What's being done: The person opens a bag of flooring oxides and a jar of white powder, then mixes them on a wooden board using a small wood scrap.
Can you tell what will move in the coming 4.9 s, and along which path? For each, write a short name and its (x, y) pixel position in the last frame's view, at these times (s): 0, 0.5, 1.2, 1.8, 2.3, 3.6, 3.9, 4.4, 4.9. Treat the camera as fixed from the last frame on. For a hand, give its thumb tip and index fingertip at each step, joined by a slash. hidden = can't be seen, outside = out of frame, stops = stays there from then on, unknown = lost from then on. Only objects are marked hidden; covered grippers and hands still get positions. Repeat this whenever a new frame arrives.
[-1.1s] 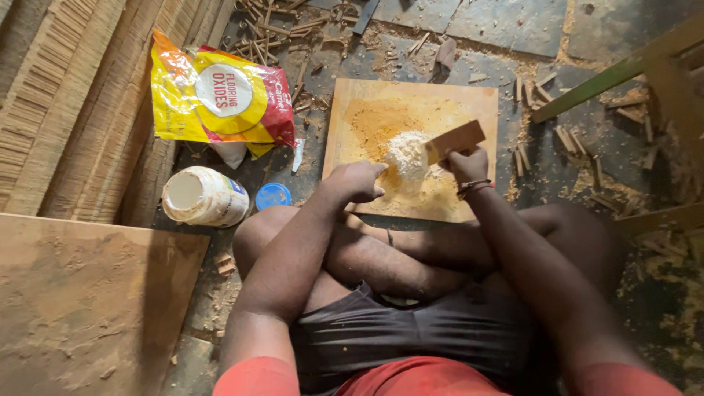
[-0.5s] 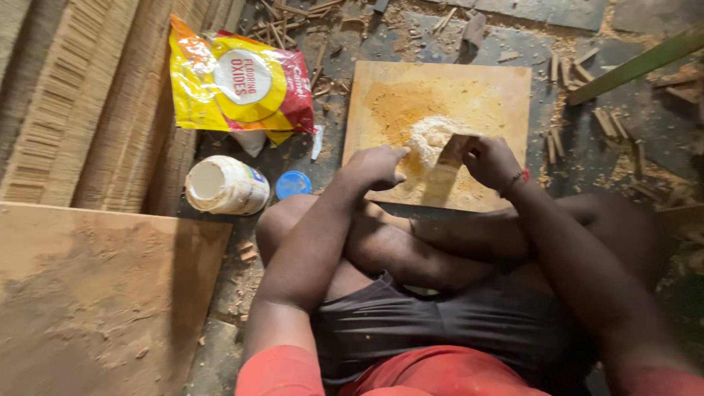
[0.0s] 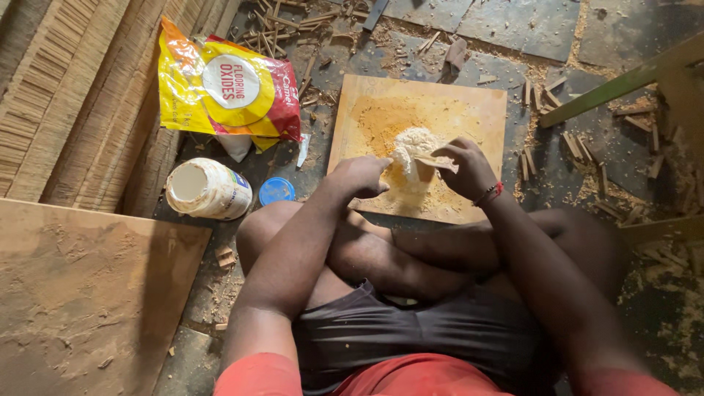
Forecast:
flat wood scrap scraper: (436, 165) (443, 178) (434, 160) (442, 168) (436, 167) (439, 159) (398, 178) (434, 161) (437, 165)
left hand: (387, 192)/(390, 162) (426, 193)/(434, 181) (408, 177)/(402, 166) (405, 178)/(401, 162) (401, 171)/(392, 157) (385, 134)/(375, 127) (385, 136)/(374, 127) (386, 139)/(376, 129) (391, 140)/(380, 129)
right hand: (442, 166)/(436, 155) (440, 169)/(447, 174) (436, 173)/(438, 163) (440, 175)/(439, 169) (436, 171)/(435, 166) (451, 166)/(436, 160) (414, 182)/(398, 181) (458, 164)/(440, 163) (447, 169)/(434, 168)

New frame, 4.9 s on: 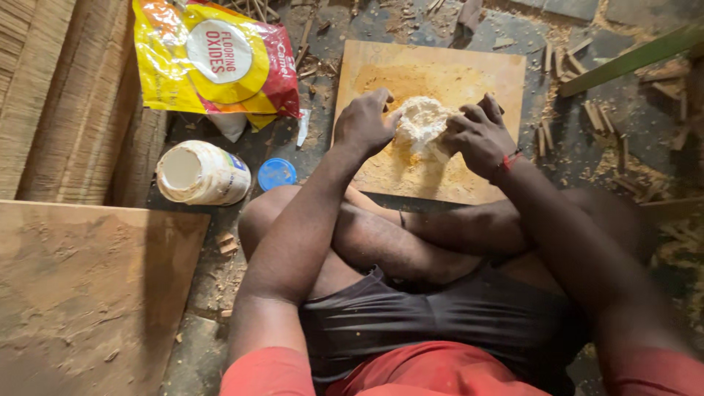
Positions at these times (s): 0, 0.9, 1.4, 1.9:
flat wood scrap scraper: (449, 141) (480, 143) (467, 139) (451, 150)
left hand: (401, 114)/(389, 101) (402, 120)/(388, 103) (402, 123)/(389, 109) (405, 128)/(393, 111)
right hand: (461, 145)/(446, 144) (489, 126)/(477, 133) (473, 125)/(463, 128) (445, 153)/(443, 148)

